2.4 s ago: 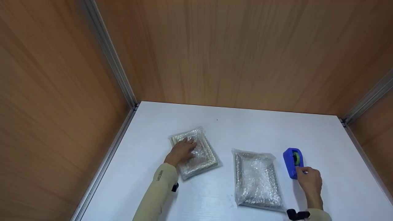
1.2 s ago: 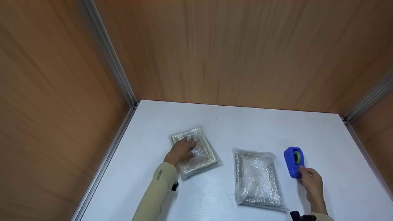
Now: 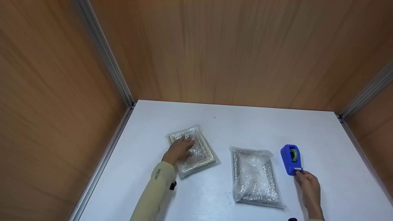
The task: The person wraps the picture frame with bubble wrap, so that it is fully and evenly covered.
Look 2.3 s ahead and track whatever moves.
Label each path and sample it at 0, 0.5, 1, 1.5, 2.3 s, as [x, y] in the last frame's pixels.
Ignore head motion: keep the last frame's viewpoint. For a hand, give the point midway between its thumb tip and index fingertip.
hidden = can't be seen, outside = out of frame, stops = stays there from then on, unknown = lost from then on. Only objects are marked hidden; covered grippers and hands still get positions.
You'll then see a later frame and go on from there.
piece of clear adhesive tape: hidden [298, 172] [298, 173] [298, 173] [263, 157]

